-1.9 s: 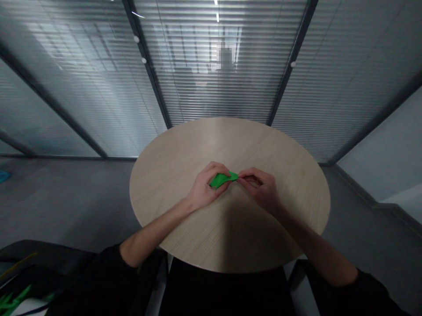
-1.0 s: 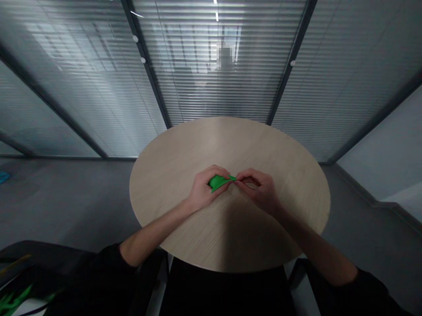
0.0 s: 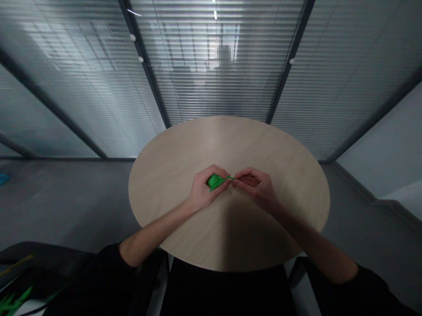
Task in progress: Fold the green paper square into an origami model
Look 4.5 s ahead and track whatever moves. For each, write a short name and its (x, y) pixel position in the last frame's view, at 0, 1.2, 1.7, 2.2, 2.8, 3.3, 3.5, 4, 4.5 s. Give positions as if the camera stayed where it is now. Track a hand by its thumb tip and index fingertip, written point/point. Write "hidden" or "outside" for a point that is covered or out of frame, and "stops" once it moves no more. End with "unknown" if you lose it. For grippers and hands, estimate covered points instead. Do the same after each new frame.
green folded origami paper: (218, 181) (217, 180) (217, 180) (217, 178) (217, 180) (217, 176) (219, 175) (222, 168) (222, 167)
left hand: (232, 182)/(227, 181) (233, 182)/(226, 181) (232, 181)/(226, 181) (231, 180)/(225, 179) (230, 180)/(225, 179) (231, 180)/(226, 175) (229, 179)/(227, 174) (219, 173)/(218, 161) (217, 175)/(210, 149)
right hand: (232, 183)/(236, 180) (234, 180)/(237, 178) (233, 180)/(234, 183) (235, 179)/(237, 182) (234, 181)/(237, 183) (237, 176)/(240, 179) (237, 176)/(240, 179) (239, 174)/(241, 176) (239, 173)/(241, 176)

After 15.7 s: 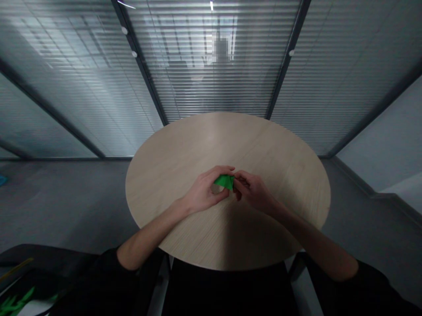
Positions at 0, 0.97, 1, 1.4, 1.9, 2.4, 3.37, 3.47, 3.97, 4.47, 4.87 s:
left hand: (227, 190)/(234, 175) (226, 182)/(229, 168) (226, 182)/(228, 169) (229, 187)/(227, 181) (229, 189)/(229, 183) (227, 187)/(230, 180) (226, 175)/(224, 178) (227, 176)/(225, 179) (227, 178)/(228, 177) stops
right hand: (231, 180)/(231, 186) (231, 179)/(229, 178) (231, 179)/(230, 178) (231, 180)/(230, 181) (231, 180)/(231, 184) (231, 179)/(232, 181) (234, 178)/(234, 167) (233, 178)/(232, 169) (232, 179)/(232, 172) (232, 180)/(232, 173) (233, 176)/(236, 172)

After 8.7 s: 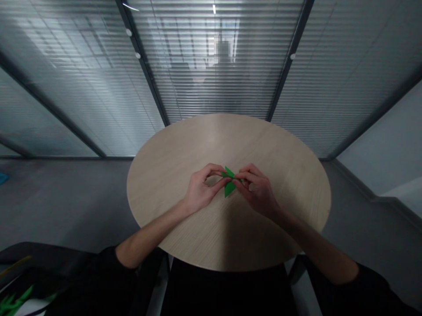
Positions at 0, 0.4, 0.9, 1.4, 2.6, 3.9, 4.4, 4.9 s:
left hand: (229, 179)/(226, 173) (230, 180)/(226, 173) (228, 174)/(226, 177) (222, 168)/(224, 160) (227, 177)/(227, 170) (225, 177)/(229, 175) (227, 178)/(230, 176) (229, 182)/(230, 179)
right hand: (233, 181)/(232, 182) (234, 181)/(233, 182) (233, 181)/(233, 182) (237, 176)/(236, 177) (236, 174)/(236, 170) (233, 183)/(232, 177) stops

